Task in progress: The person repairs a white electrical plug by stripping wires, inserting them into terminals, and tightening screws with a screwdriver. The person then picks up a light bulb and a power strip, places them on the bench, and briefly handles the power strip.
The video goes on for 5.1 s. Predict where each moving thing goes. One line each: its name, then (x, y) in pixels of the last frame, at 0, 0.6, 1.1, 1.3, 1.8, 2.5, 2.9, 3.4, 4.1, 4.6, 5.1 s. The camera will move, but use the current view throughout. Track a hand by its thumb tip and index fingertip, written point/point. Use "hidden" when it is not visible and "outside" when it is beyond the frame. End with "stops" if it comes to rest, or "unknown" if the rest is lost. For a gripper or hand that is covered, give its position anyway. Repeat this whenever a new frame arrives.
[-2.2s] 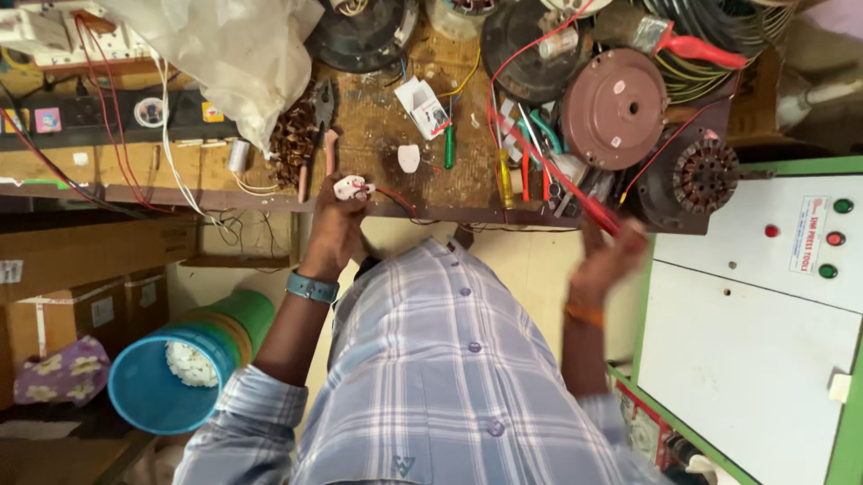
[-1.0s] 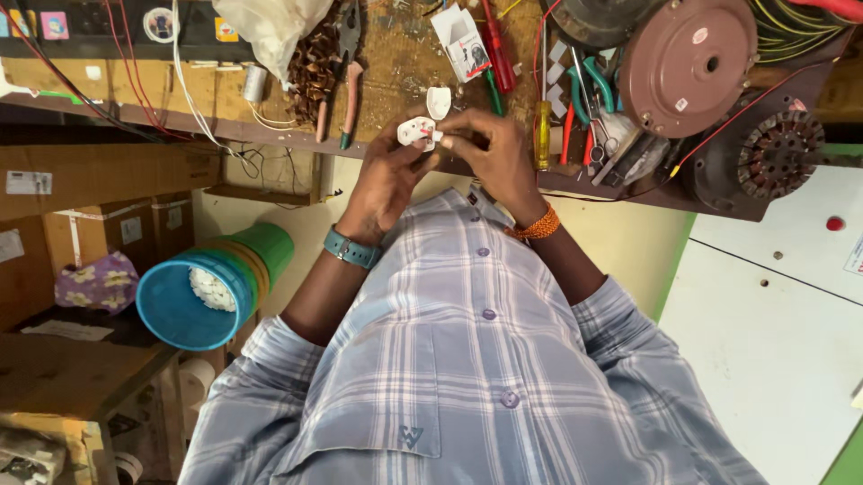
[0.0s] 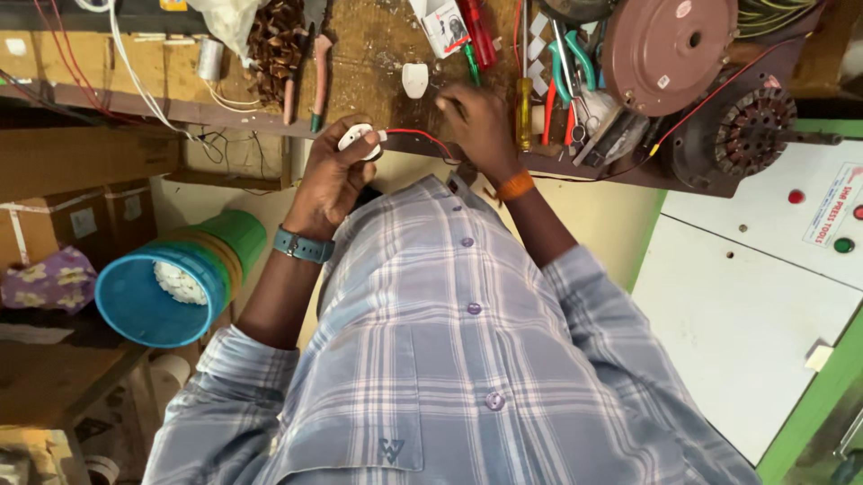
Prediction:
white electrical plug body with red cord: (359, 140) (362, 137) (385, 120) (408, 127) (404, 135) (382, 111) (400, 101) (403, 101) (362, 91) (380, 104) (383, 82)
white plug cover: (415, 79) (443, 92) (478, 168) (461, 128) (441, 134) (397, 111) (430, 88) (469, 100) (488, 158) (466, 136) (464, 111)
left hand: (374, 135)/(370, 122) (349, 142)/(356, 118) (375, 124)/(385, 102) (401, 134)/(407, 101) (410, 165)/(408, 102) (390, 133)/(379, 83) (400, 118)/(393, 67) (398, 121)/(393, 64) (355, 107)/(349, 52) (370, 118)/(368, 68) (382, 105)/(370, 48)
right hand: (438, 100)/(441, 95) (444, 95)/(455, 69) (483, 187)/(478, 141) (461, 154)/(470, 102) (444, 159)/(449, 97) (408, 136)/(412, 80) (444, 98)/(450, 44) (486, 116)/(479, 58) (452, 163)/(446, 148) (413, 137)/(416, 105) (423, 89)/(425, 90)

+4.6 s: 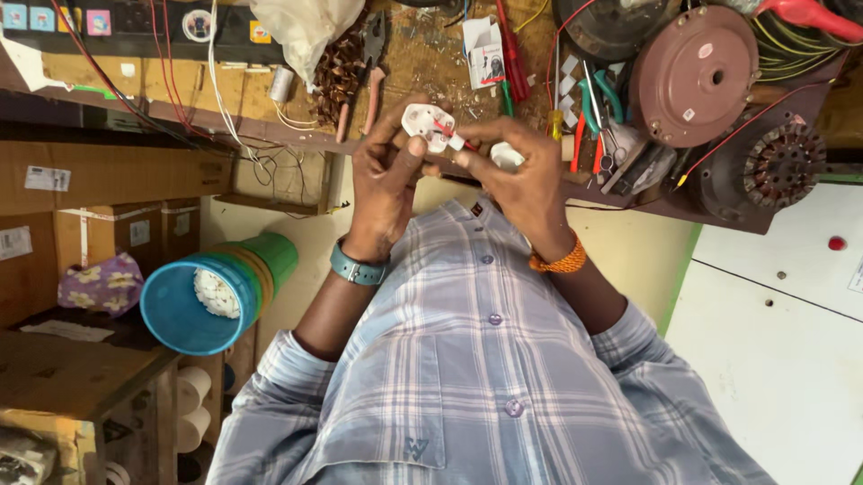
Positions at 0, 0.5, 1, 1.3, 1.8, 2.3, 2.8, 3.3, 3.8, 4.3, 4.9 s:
white electrical plug body with red cord: (429, 127) (434, 107) (439, 101) (436, 101) (441, 121) (367, 95) (445, 127) (449, 126) (425, 112) (415, 109) (423, 116)
white plug cover: (507, 156) (508, 133) (510, 125) (507, 122) (514, 135) (515, 254) (508, 128) (479, 115) (435, 104) (419, 102) (423, 106)
left hand: (420, 138)/(420, 96) (432, 126)/(424, 79) (438, 121)/(431, 67) (436, 123)/(428, 68) (439, 140)/(435, 92) (358, 108)/(353, 70) (446, 147)/(439, 93) (454, 150)/(445, 95) (426, 120)/(421, 89) (402, 105)/(408, 113) (408, 130)/(384, 73)
right hand: (457, 156)/(462, 127) (470, 113)/(471, 115) (469, 109)/(468, 117) (462, 113)/(474, 118) (475, 127)/(472, 133) (531, 269)/(498, 233) (503, 165)/(516, 96) (482, 144)/(483, 80) (441, 122)/(446, 82) (427, 141)/(428, 92) (444, 126)/(450, 92)

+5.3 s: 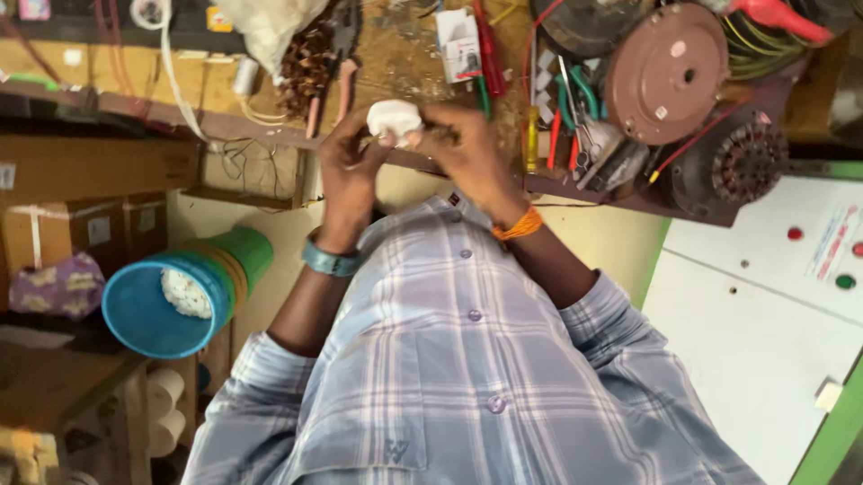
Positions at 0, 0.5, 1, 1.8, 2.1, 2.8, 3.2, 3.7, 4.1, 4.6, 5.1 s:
white electrical plug body with red cord: (394, 125) (382, 170) (377, 168) (398, 133) stops
white plug cover: (394, 115) (375, 165) hidden hidden hidden hidden hidden hidden hidden hidden hidden
small red and white carton: (458, 46) (465, 31) outside stops
left hand: (396, 134)/(391, 107) (371, 172)/(381, 151) (368, 169)/(362, 150) (397, 128)/(389, 110) (398, 120)/(391, 106) (394, 119)/(385, 114) (395, 119)/(383, 116) (396, 122)/(385, 118) (391, 122)/(382, 100) (394, 122)/(384, 116) (402, 141)/(391, 107)
right hand: (405, 139)/(412, 109) (441, 80)/(446, 69) (426, 61)/(418, 50) (400, 101)/(397, 96) (422, 84)/(417, 80) (428, 130)/(421, 117) (401, 109)/(400, 107) (390, 117)/(393, 109) (411, 84)/(408, 73) (393, 117)/(396, 103) (394, 108)/(397, 90)

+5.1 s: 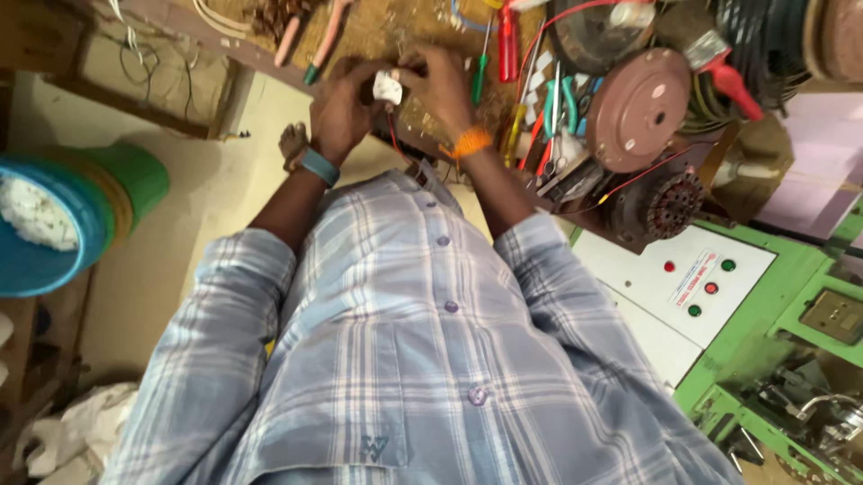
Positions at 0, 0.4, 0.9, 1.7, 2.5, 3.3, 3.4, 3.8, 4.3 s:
green-handled screwdriver: (479, 78) (479, 78) (479, 78) (479, 78) (479, 78) (447, 86) (446, 86) (449, 88) (433, 89)
right hand: (389, 66)/(399, 47) (406, 52)/(396, 30) (377, 54)/(371, 42) (389, 78)/(382, 72) (482, 77)/(486, 75) (458, 74)/(462, 56) (448, 76)/(450, 58) (454, 83)/(458, 65) (443, 92)/(438, 70)

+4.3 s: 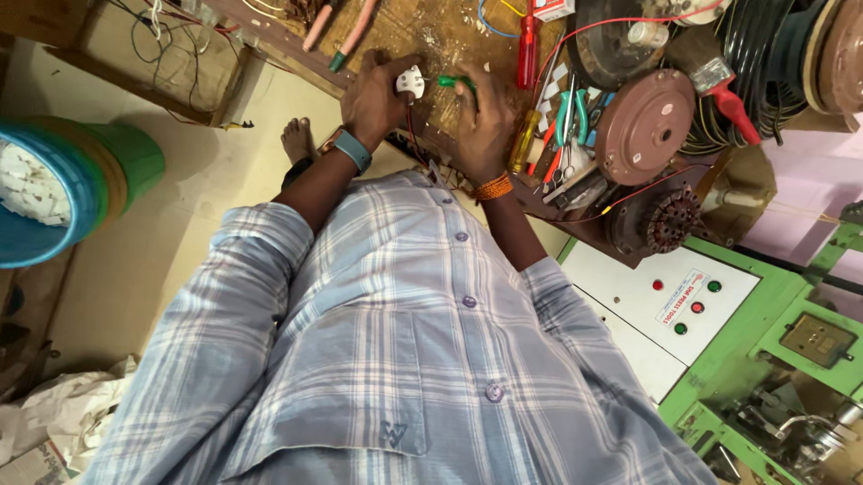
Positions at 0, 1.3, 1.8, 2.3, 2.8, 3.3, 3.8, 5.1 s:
green-handled screwdriver: (454, 81) (457, 75) (437, 78) (436, 72) (436, 77) (435, 77) (437, 78) (463, 69)
left hand: (409, 98)/(416, 56) (405, 95)/(413, 56) (410, 95)/(417, 58) (411, 91)/(417, 58) (416, 97)/(416, 44) (422, 100)/(421, 61) (419, 102)/(420, 63) (426, 90)/(428, 59)
right hand: (464, 85)/(461, 63) (480, 82)/(459, 62) (454, 88)/(438, 61) (439, 85)/(428, 54) (436, 80)/(422, 46) (435, 85)/(423, 36) (438, 86)/(433, 47) (444, 71)/(465, 58)

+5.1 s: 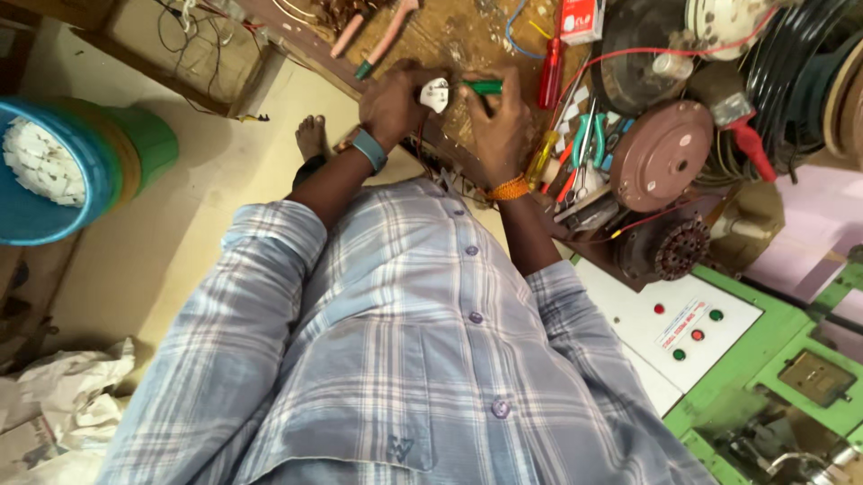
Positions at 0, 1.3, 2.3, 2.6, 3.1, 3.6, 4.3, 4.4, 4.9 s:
green-handled screwdriver: (483, 88) (445, 85) (461, 80) (461, 80) (450, 84) (448, 84) (507, 101) (498, 100) (458, 98)
right hand: (463, 88)/(485, 77) (439, 93)/(428, 62) (447, 89)/(454, 58) (450, 91)/(457, 58) (444, 92)/(445, 53) (444, 91)/(443, 60) (485, 94)/(506, 82) (479, 100)/(503, 90) (454, 104)/(455, 80)

